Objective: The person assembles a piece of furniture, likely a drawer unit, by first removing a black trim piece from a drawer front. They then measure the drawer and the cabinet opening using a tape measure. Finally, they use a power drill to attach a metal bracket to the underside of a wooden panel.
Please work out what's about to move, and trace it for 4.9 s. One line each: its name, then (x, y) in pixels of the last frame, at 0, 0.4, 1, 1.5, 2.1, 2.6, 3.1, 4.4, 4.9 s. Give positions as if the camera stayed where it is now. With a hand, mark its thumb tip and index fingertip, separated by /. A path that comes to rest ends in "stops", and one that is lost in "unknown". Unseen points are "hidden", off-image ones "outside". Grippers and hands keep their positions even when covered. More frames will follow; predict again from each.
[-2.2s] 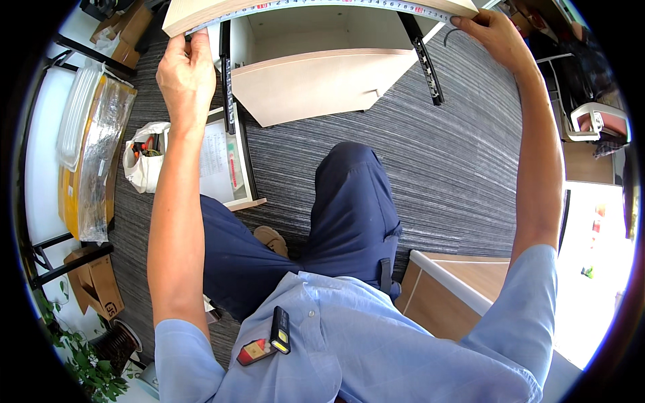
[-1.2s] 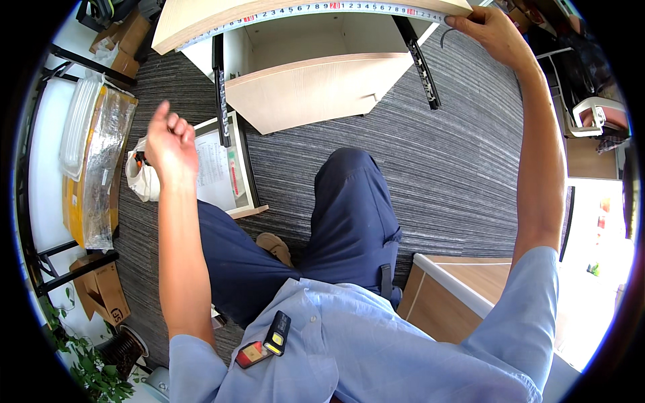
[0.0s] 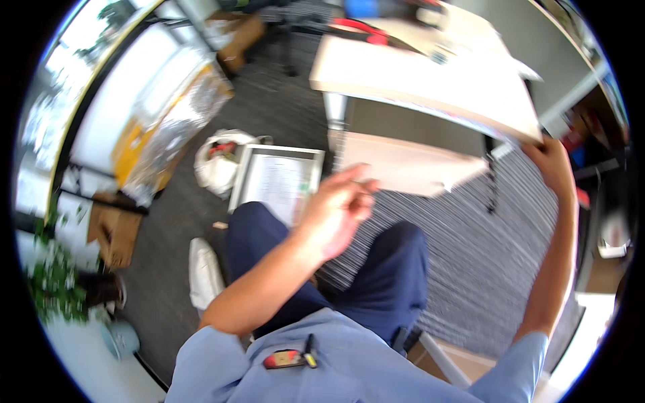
yellow tape measure: (443, 116) (456, 114) (462, 105) (451, 117) (444, 116) (438, 111) (437, 108) (432, 102) (432, 103)
red and black needle-nose pliers: (371, 35) (371, 35) (371, 35) (371, 35) (404, 44) (378, 36) (358, 62) (426, 160) (425, 187)
left hand: (359, 185)/(368, 168) (343, 180)/(351, 160) (215, 202)/(215, 192) (274, 136)/(277, 129) (411, 49)/(409, 36) (386, 45)/(381, 28) (401, 23)/(390, 42) (430, 134)/(424, 157) (425, 160)/(425, 178)

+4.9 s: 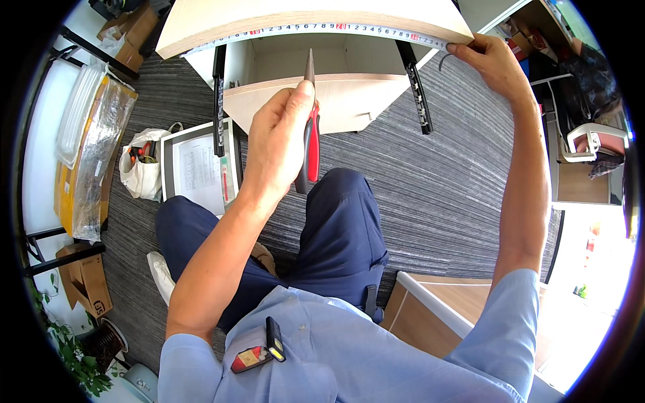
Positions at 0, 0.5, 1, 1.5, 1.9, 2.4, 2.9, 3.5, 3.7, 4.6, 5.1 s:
yellow tape measure: (322, 26) (324, 27) (340, 106) (374, 188) hidden hidden hidden hidden hidden hidden hidden
red and black needle-nose pliers: (310, 119) (299, 146) (284, 216) (298, 207) (287, 216) stops
small metal bracket: outside outside outside outside outside outside outside outside (370, 22) (324, 24) (318, 21)
left hand: (307, 86)/(320, 109) (288, 115)/(306, 132) (290, 192)/(285, 200) (299, 205)/(293, 210) (317, 46)/(326, 42) (316, 29)/(336, 17) (324, 37)/(330, 20) (320, 37)/(332, 23) (319, 37)/(331, 25) (316, 40)/(317, 19) (304, 35)/(319, 23)
right hand: (449, 49)/(460, 49) (450, 55)/(460, 55) (469, 121)/(475, 125) (421, 196)/(425, 196) (383, 212)/(389, 213) (361, 219)/(371, 214) (466, 93)/(452, 90) outside (381, 25)/(374, 21) (333, 24)/(330, 22) (335, 17)/(325, 17)

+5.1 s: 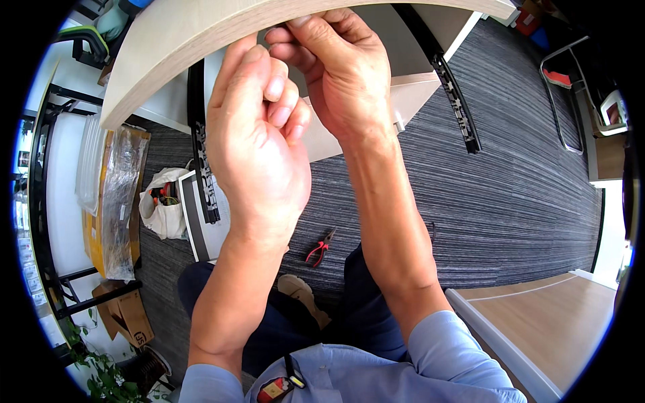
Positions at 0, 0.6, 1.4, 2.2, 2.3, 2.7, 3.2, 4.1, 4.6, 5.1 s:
small metal bracket: (283, 24) hidden hidden hidden hidden hidden (265, 22) (262, 22) (263, 21) hidden
left hand: (257, 52)/(283, 26) (255, 31)/(272, 31) (249, 24)/(264, 31) (247, 35)/(257, 33) (247, 35)/(257, 35) (242, 31)/(259, 35) (245, 30)/(259, 28) (246, 32)/(259, 26) (252, 34)/(262, 34) (251, 29)/(261, 31)
right hand: (305, 10)/(295, 16) (299, 13)/(293, 16) (289, 37)/(294, 22) (305, 16)/(291, 10) (305, 16)/(291, 11) (302, 13)/(282, 10) (306, 16)/(283, 9) (282, 30)/(266, 26) (281, 26)/(264, 22) (279, 26)/(264, 21)

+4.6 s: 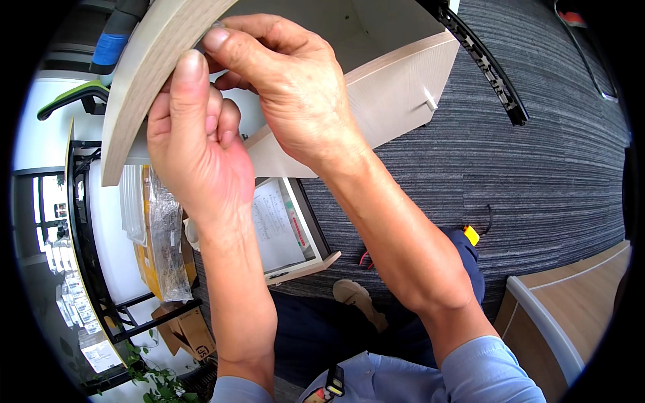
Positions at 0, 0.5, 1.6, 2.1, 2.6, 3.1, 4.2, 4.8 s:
red and black cordless drill with blue tape: (118, 29) (118, 29) (118, 29) (118, 29) (147, 4) outside (145, 26) (75, 141)
left hand: (187, 60)/(203, 53) (186, 54)/(205, 49) (220, 53)/(247, 33) (236, 45)/(265, 38) (265, 27)/(286, 43) (307, 44)/(289, 31) (279, 28)/(285, 26) (264, 60)/(285, 39)
right hand: (219, 35)/(212, 38) (217, 37)/(212, 36) (262, 40)/(259, 26) (300, 24)/(305, 6) outside outside outside/(132, 0) (56, 176)/(143, 170)

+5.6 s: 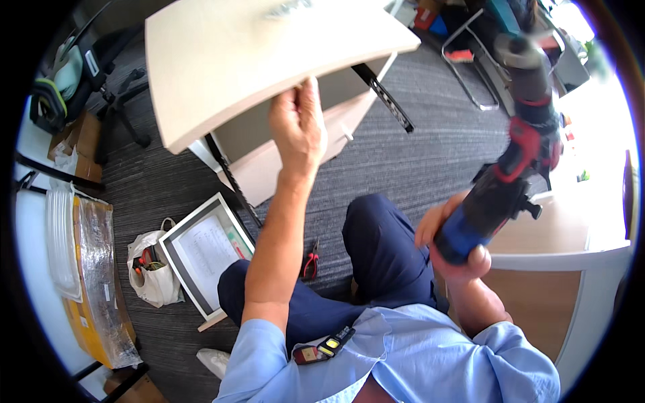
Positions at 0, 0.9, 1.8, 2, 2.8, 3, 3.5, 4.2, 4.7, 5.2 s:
small metal bracket: hidden (329, 142) (349, 159) (348, 165) (355, 193) (351, 201) (346, 214) (333, 199) (349, 199) (343, 165)
red and black cordless drill with blue tape: (509, 161) (393, 192) (399, 187) (399, 187) (399, 187) (399, 187) (399, 187) (383, 198) (417, 198) (447, 199)
small silver screw: hidden hidden (355, 178) (351, 185) (358, 180) (357, 187) (347, 188) (335, 189) (341, 170) (349, 142)
left hand: (310, 81)/(316, 91) (319, 142)/(331, 141) (339, 157)/(352, 159) (339, 161)/(352, 163) (353, 182)/(359, 185) (350, 190)/(356, 191) (347, 200)/(348, 207) (331, 186)/(337, 195) (351, 182)/(356, 180) (341, 140)/(352, 141)
right hand: (480, 252)/(443, 207) (390, 201)/(378, 210) (363, 181)/(361, 171) (362, 184)/(362, 177) (364, 184)/(363, 179) (366, 191)/(365, 187) (363, 201)/(362, 200) (370, 201)/(382, 215) (411, 202)/(408, 204) (464, 209)/(430, 197)

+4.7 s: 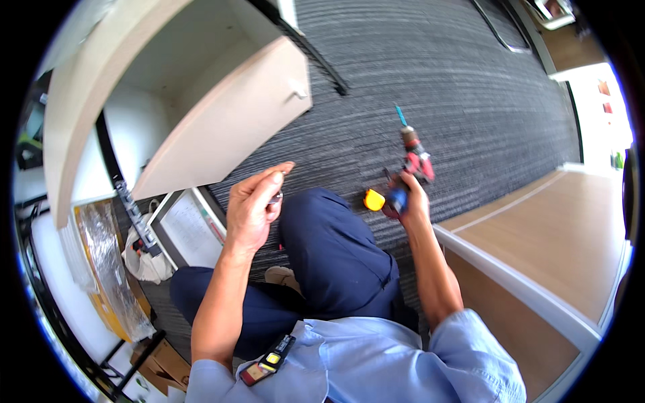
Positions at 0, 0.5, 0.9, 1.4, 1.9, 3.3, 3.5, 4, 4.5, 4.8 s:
small metal bracket: (275, 198) (208, 186) (193, 214) (183, 215) (186, 211) hidden hidden (109, 84) (98, 95) (98, 95)
red and black cordless drill with blue tape: (413, 169) (420, 217) (360, 220) (357, 225) (353, 225) (336, 176) (326, 167) (269, 135) (237, 128) (232, 134)
small silver screw: (247, 167) (215, 147) (197, 172) (191, 179) (198, 171) (251, 83) (236, 68) (142, 73) (98, 89) (84, 94)
left hand: (277, 174)/(290, 167) (198, 151)/(224, 141) (176, 178)/(203, 168) (167, 181)/(193, 174) (167, 177)/(192, 173) (106, 110)/(111, 92) (103, 109)/(109, 90) (100, 107)/(109, 93) (93, 116)/(105, 99) (92, 116)/(102, 104)
right hand: (405, 173)/(402, 175) (440, 247)/(395, 205) (365, 271)/(333, 224) (360, 280)/(331, 227) (343, 279)/(330, 225) (365, 185)/(318, 164) (365, 173)/(309, 155) (319, 134)/(248, 143) (286, 126)/(221, 146) (285, 129)/(215, 151)

